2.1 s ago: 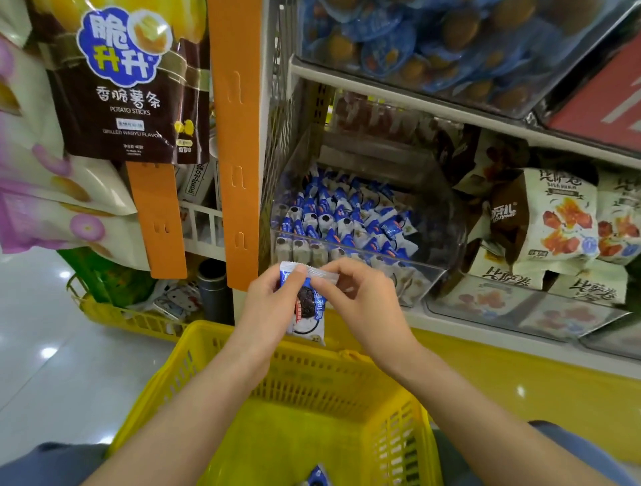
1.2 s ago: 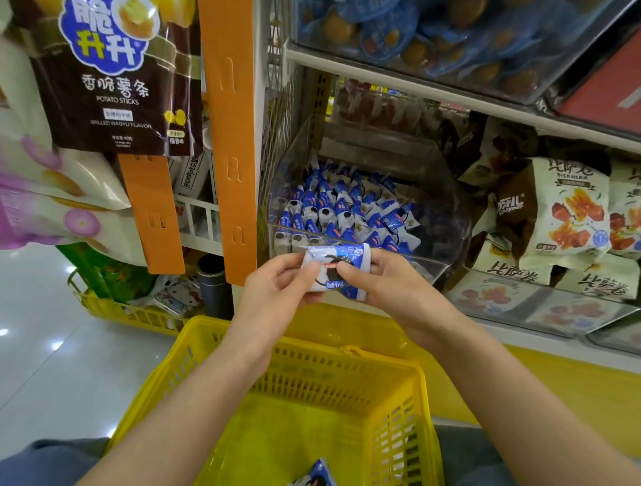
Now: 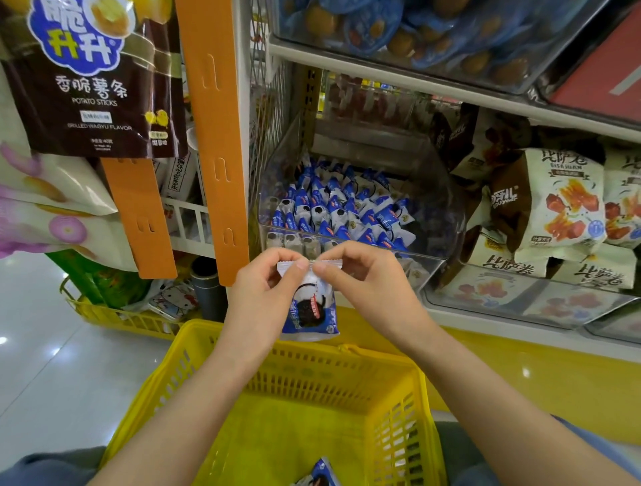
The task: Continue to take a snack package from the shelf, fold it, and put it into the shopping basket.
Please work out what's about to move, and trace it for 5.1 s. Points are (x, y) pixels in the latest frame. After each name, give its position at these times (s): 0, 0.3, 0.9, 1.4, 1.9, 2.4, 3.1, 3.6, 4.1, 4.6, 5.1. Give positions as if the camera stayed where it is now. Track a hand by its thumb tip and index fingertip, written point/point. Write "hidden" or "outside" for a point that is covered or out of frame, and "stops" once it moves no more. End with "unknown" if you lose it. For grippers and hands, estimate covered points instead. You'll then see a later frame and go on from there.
blue and white cookie packet: (309, 300) (319, 299) (299, 262) (323, 260) (320, 268) (306, 278) (316, 268) (302, 260) (341, 165) (313, 173) (299, 173)
left hand: (305, 254)/(314, 261) (305, 257)/(311, 262) (288, 253)/(301, 250) (335, 285)/(319, 246) (307, 268)/(317, 249) (289, 255)/(300, 243) (316, 262)/(316, 246) (289, 240)/(299, 247) (303, 224)/(312, 218) (300, 254)/(306, 244) (301, 247)/(305, 240)
right hand: (312, 263)/(310, 267) (318, 260)/(317, 261) (307, 270)/(307, 260) (327, 252)/(324, 264) (310, 269)/(312, 250) (300, 280)/(298, 256) (293, 294)/(321, 238) (311, 270)/(314, 258) (339, 163)/(352, 166) (313, 178)/(325, 184) (290, 181)/(304, 181)

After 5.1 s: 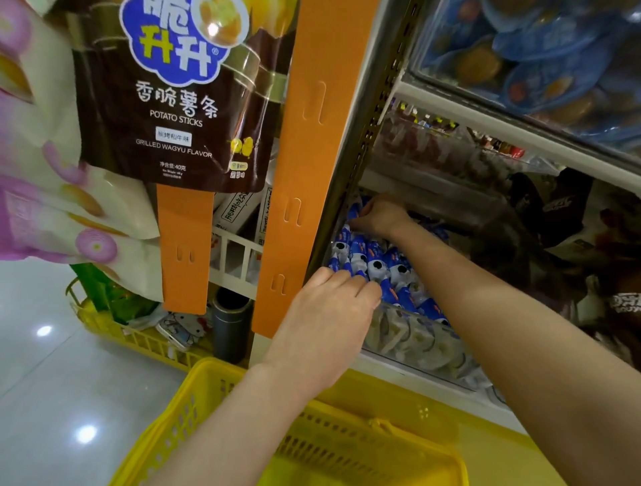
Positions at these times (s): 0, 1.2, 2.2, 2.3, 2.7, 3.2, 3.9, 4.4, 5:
blue and white cookie packet: hidden (407, 207) (386, 409) (390, 409) (397, 353) (384, 374) (395, 412) (403, 334) (385, 362)
left hand: (364, 312)/(372, 307) (381, 285)/(394, 268) (383, 336)/(392, 359) (391, 338)/(397, 349) (373, 325)/(377, 321) (358, 318)/(369, 343) (391, 341)/(395, 353) (355, 307)/(396, 345) (368, 340)/(381, 328)
right hand: (344, 220)/(359, 222) (427, 173)/(419, 174) (394, 362)/(395, 358) (402, 358)/(402, 358) (408, 376)/(408, 350) (383, 375)/(384, 363) (399, 361)/(394, 361) (427, 347)/(421, 339) (407, 353)/(380, 352)

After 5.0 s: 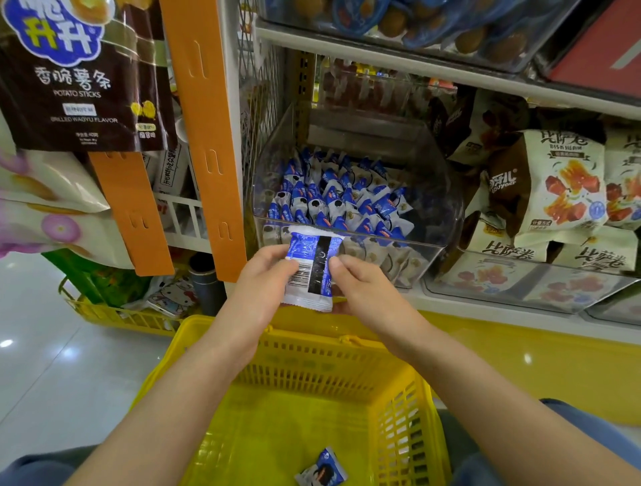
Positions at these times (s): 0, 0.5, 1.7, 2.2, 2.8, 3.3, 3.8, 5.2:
blue and white cookie packet: (311, 269) (324, 267) (305, 270) (303, 265) (358, 180) (313, 162) (309, 167) hidden
left hand: (294, 254)/(304, 243) (328, 270)/(334, 240) (281, 238)/(307, 252) (294, 237)/(306, 247) (289, 193)/(299, 183) (304, 221)/(304, 230) (301, 219)/(307, 229) (306, 213)/(316, 203)
right hand: (327, 258)/(309, 264) (325, 256)/(312, 246) (291, 280)/(303, 235) (294, 278)/(301, 252) (362, 170)/(361, 173) (311, 163)/(321, 166) (301, 173)/(318, 180) (344, 118)/(350, 120)

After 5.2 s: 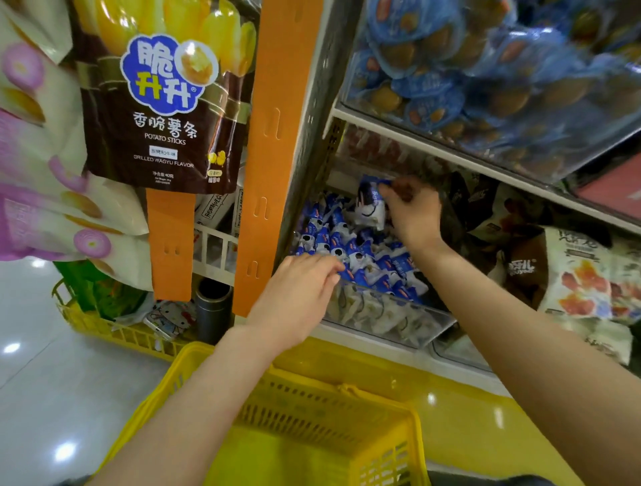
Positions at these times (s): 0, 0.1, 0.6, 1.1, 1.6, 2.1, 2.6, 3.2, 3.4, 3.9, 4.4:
blue and white cookie packet: (372, 202) (368, 214) (324, 349) (333, 359) (342, 312) (319, 324) (342, 362) (349, 318) (333, 315) (345, 323) (341, 332)
left hand: (340, 268)/(348, 258) (337, 262)/(342, 241) (331, 315)/(336, 315) (333, 309)/(341, 324) (323, 303)/(327, 298) (303, 289)/(310, 303) (335, 314)/(342, 323) (312, 302)/(331, 326) (321, 302)/(338, 314) (347, 325)/(335, 298) (326, 329)/(334, 309)
right hand: (381, 183)/(384, 184) (380, 197)/(386, 197) (344, 321)/(332, 314) (341, 325)/(341, 322) (364, 318)/(363, 310) (326, 356)/(329, 324) (344, 321)/(346, 326) (359, 313)/(362, 315) (332, 346)/(333, 343) (351, 315)/(347, 308) (333, 332)/(351, 315)

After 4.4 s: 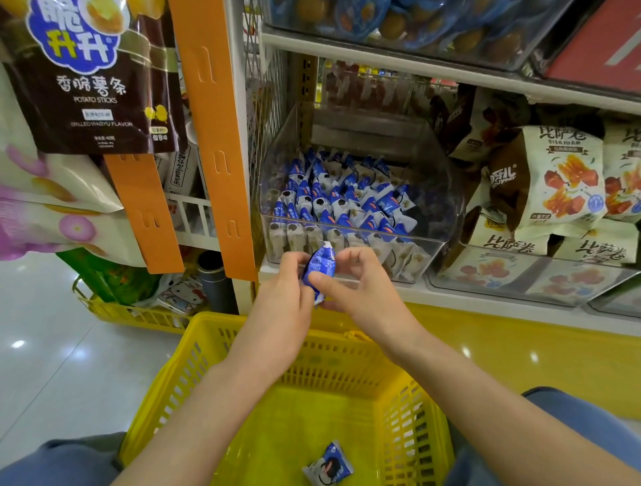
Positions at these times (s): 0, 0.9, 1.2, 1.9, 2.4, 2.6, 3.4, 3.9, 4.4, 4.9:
blue and white cookie packet: (319, 272) (315, 283) (313, 277) (310, 282) (321, 261) (307, 248) (277, 211) (274, 211) (287, 228) (308, 219)
blue and white cookie packet: hidden hidden hidden hidden hidden hidden (358, 181) (355, 162) (293, 221) (279, 230)
left hand: (305, 271)/(312, 251) (303, 256)/(308, 271) (299, 252)/(313, 275) (304, 248)/(318, 247) (329, 255)/(325, 249) (310, 243)/(309, 235) (275, 200)/(273, 195) (273, 200)/(274, 199) (264, 191)/(302, 201) (296, 211)/(306, 206)
right hand: (308, 271)/(327, 254) (309, 267)/(309, 248) (310, 265)/(315, 245) (318, 259)/(315, 249) (342, 234)/(340, 223) (316, 258)/(315, 236) (349, 170)/(357, 177) (356, 147)/(359, 154) (299, 196)/(298, 209) (306, 208)/(299, 232)

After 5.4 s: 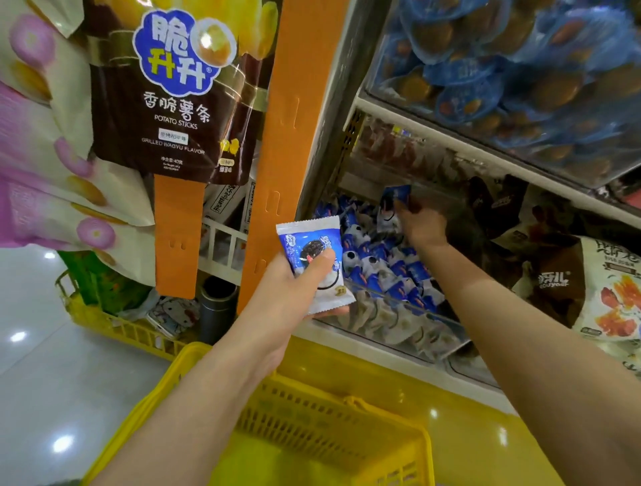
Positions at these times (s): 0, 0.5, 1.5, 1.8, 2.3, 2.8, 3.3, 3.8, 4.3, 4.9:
blue and white cookie packet: (394, 208) (374, 222) hidden hidden hidden hidden hidden hidden hidden hidden
blue and white cookie packet: (317, 265) (314, 257) (321, 269) (342, 324) (335, 375) (353, 312) (355, 347) (349, 361) (371, 327) (352, 311)
left hand: (336, 251)/(335, 241) (331, 242)/(327, 237) (340, 258)/(331, 238) (358, 307)/(356, 290) (342, 324)/(347, 341) (350, 314)/(336, 298) (355, 319)/(362, 310) (344, 309)/(351, 321) (342, 315)/(343, 323) (333, 298)/(349, 297)
right hand: (395, 198)/(396, 214) (362, 224)/(375, 242) (370, 207)/(359, 214) (348, 295)/(349, 317) (345, 339)/(349, 338) (388, 304)/(382, 311) (352, 322)/(360, 294) (352, 325)/(353, 323) (391, 297)/(385, 299) (375, 305)/(375, 297)

